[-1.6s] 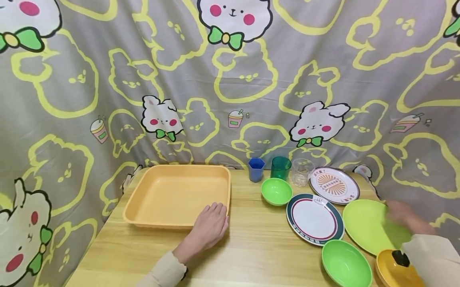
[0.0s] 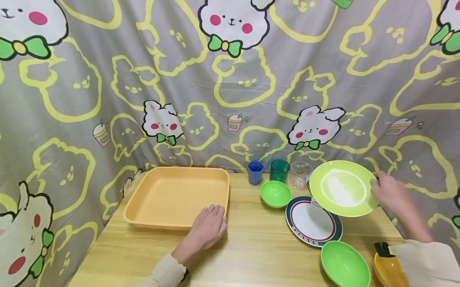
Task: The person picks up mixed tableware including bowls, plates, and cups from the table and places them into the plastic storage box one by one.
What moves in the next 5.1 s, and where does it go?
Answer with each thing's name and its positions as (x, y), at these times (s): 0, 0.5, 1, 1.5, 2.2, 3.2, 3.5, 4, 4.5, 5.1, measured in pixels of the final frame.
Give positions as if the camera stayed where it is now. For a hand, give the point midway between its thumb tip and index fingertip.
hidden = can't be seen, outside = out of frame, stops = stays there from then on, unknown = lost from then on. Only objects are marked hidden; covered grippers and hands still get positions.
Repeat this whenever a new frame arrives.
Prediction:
lime green plate: (344, 188) (335, 182) (319, 181) (304, 189) (283, 192) (262, 191) (260, 191) stops
left hand: (223, 222) (223, 221) (223, 222) (223, 222) (223, 220) (223, 222) (224, 212) (233, 187) (236, 181) (235, 184)
right hand: (379, 177) (369, 175) (350, 181) (333, 187) (310, 189) (287, 188) (285, 188) (285, 186) stops

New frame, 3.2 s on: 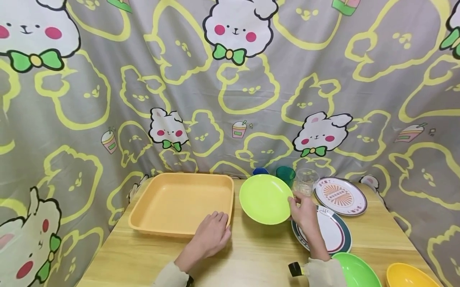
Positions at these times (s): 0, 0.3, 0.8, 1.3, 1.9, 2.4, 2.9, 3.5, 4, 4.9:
lime green plate: (267, 199) (265, 199) (263, 198) (262, 198) (261, 199) (260, 200) (252, 200) (235, 198) (218, 197) (195, 199)
left hand: (227, 230) (228, 220) (237, 194) (240, 188) (239, 191) (238, 193) (230, 193) (213, 193) (194, 194) (171, 199)
right hand: (292, 196) (291, 195) (290, 194) (288, 194) (287, 194) (285, 195) (287, 192) (298, 192) (307, 189) (346, 188)

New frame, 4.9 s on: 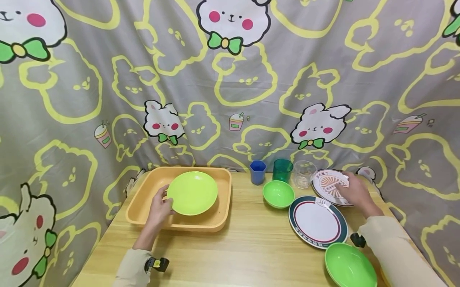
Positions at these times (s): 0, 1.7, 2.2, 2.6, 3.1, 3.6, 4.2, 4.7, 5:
lime green plate: (193, 193) (173, 190) (172, 192) (172, 194) stops
white plate with orange sunburst: (335, 187) (335, 187) (337, 186) (339, 183) (342, 180) (349, 176) (347, 170) (337, 166) (333, 166)
left hand: (168, 193) (150, 189) (150, 187) (153, 194) (153, 195) (154, 197) (162, 183) (168, 176) (177, 174)

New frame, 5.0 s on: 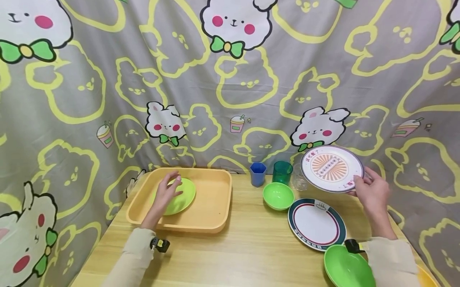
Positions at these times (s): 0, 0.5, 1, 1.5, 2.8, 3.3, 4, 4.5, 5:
white plate with orange sunburst: (332, 168) (323, 166) (315, 168) (303, 167) (280, 175) (272, 182) (267, 185) (264, 184) (251, 184)
left hand: (177, 175) (189, 173) (203, 172) (215, 168) (244, 171) (246, 176) (245, 180) (241, 180) (228, 179)
right hand: (364, 173) (355, 169) (346, 170) (334, 170) (308, 177) (299, 179) (294, 182) stops

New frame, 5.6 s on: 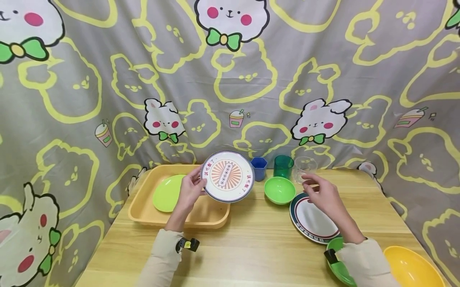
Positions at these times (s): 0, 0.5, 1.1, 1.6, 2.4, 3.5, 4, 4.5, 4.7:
white plate with orange sunburst: (227, 176) (210, 176) (190, 182) (183, 185) (174, 187) (171, 191) (173, 192) stops
left hand: (204, 173) (185, 173) (168, 179) (160, 183) (149, 188) (150, 194) (156, 195) stops
right hand: (305, 183) (315, 189) (331, 197) (338, 203) (340, 209) unknown

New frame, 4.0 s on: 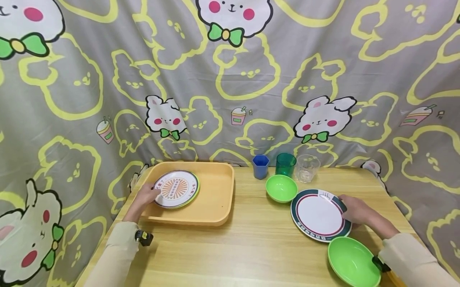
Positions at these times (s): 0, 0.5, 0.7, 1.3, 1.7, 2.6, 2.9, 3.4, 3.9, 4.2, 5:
white plate with dark teal rim: hidden (323, 212) (325, 209) (334, 203) (335, 192) (327, 176) (318, 174) (308, 173) (299, 171) (293, 172) (282, 173)
left hand: (158, 192) (158, 195) (158, 195) (162, 192) (164, 182) (183, 168) (190, 168) (201, 166) (213, 165) (221, 166) (237, 168)

